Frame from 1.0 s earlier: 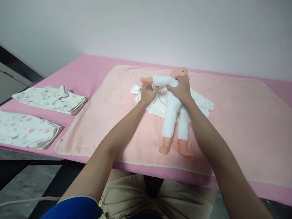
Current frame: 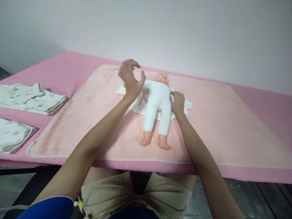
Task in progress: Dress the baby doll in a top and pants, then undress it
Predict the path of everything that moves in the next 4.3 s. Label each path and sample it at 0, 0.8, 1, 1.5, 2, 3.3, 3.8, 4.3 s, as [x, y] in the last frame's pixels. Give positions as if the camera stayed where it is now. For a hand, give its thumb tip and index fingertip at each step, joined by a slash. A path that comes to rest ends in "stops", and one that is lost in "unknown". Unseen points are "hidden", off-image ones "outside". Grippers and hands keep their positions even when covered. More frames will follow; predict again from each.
baby doll with white body: [159, 102] [156, 101] [155, 100] [152, 99] [154, 100] [227, 112] [239, 116] [241, 117]
white baby top with pink print: [146, 103] [142, 101] [142, 100] [166, 106] [168, 107] [158, 102] stops
left hand: [146, 71]/[139, 66] [170, 95]/[170, 91] [168, 94]/[168, 87] [164, 89]/[162, 83] [167, 93]/[168, 85] [208, 104]/[200, 97] [219, 104]/[211, 100] [187, 117]/[186, 109]
right hand: [171, 97]/[170, 93] [174, 100]/[172, 92] [177, 100]/[174, 92] [180, 101]/[178, 95] [175, 96]/[179, 88] [244, 104]/[246, 106] unknown

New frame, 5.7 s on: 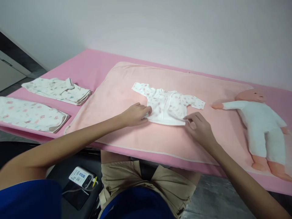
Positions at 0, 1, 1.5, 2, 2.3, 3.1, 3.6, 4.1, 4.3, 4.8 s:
white baby top with pink print: [167, 105] [163, 117] [175, 111] [208, 140] [212, 159] [182, 155] [179, 203] [173, 208] [172, 201] [168, 196]
left hand: [145, 117]/[149, 114] [156, 96]/[152, 95] [175, 86]/[160, 83] unknown
right hand: [187, 121]/[184, 120] [175, 102]/[184, 103] [206, 93]/[208, 92] outside [275, 120]/[267, 121] [222, 134]/[227, 138] unknown

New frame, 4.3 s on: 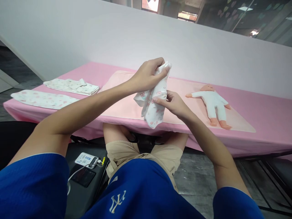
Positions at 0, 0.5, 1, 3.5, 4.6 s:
white baby top with pink print: [155, 97] [154, 98] [153, 94] [59, 102] [52, 101]
left hand: [176, 66]/[158, 74] [177, 62]/[159, 72] [178, 58]/[161, 69] unknown
right hand: [152, 98]/[153, 97] [148, 103]/[150, 97] [153, 100]/[165, 75] [77, 99]/[76, 91] [116, 102]/[113, 101]

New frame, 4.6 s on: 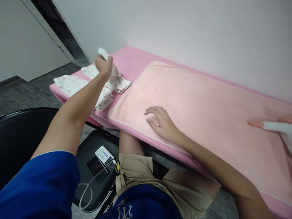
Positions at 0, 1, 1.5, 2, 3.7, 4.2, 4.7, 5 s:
white baby top with green print: hidden [260, 158] [236, 114] [189, 113] [192, 104] [194, 103] [195, 103] [196, 103]
right hand: [148, 118]/[145, 115] [253, 156]/[269, 148] [277, 108]/[276, 106] [220, 121]/[222, 120] [226, 103]/[230, 105] [228, 102]/[235, 99] [189, 111]/[193, 114] [191, 112]/[197, 115]

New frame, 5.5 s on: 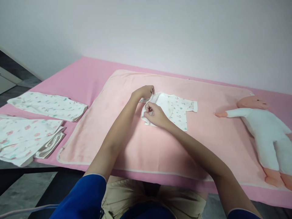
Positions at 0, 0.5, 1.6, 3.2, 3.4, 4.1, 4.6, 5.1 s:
left hand: [148, 98]/[154, 95] [151, 98]/[154, 94] [154, 118]/[154, 111] unknown
right hand: [146, 114]/[149, 112] [144, 125]/[137, 120] [158, 96]/[159, 99] [154, 97]/[158, 91] [155, 98]/[158, 91] [170, 127]/[172, 128] [170, 129]/[171, 126] [172, 129]/[173, 127]

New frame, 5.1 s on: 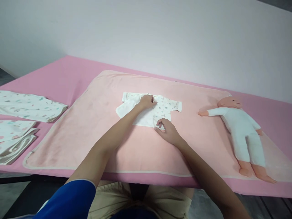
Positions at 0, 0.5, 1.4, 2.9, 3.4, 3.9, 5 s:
baby doll with white body: [240, 125] [240, 125] [240, 125] [240, 125] [240, 126] [226, 121] [153, 107]
left hand: [156, 103]/[153, 103] [156, 102]/[152, 102] [166, 104]/[166, 99] [178, 99]/[175, 95] [210, 115]/[207, 111] [199, 107]/[194, 102] [134, 99]/[133, 94]
right hand: [156, 128]/[157, 126] [157, 125]/[162, 126] [170, 128]/[164, 118] [256, 125]/[261, 119] [246, 127]/[250, 122] unknown

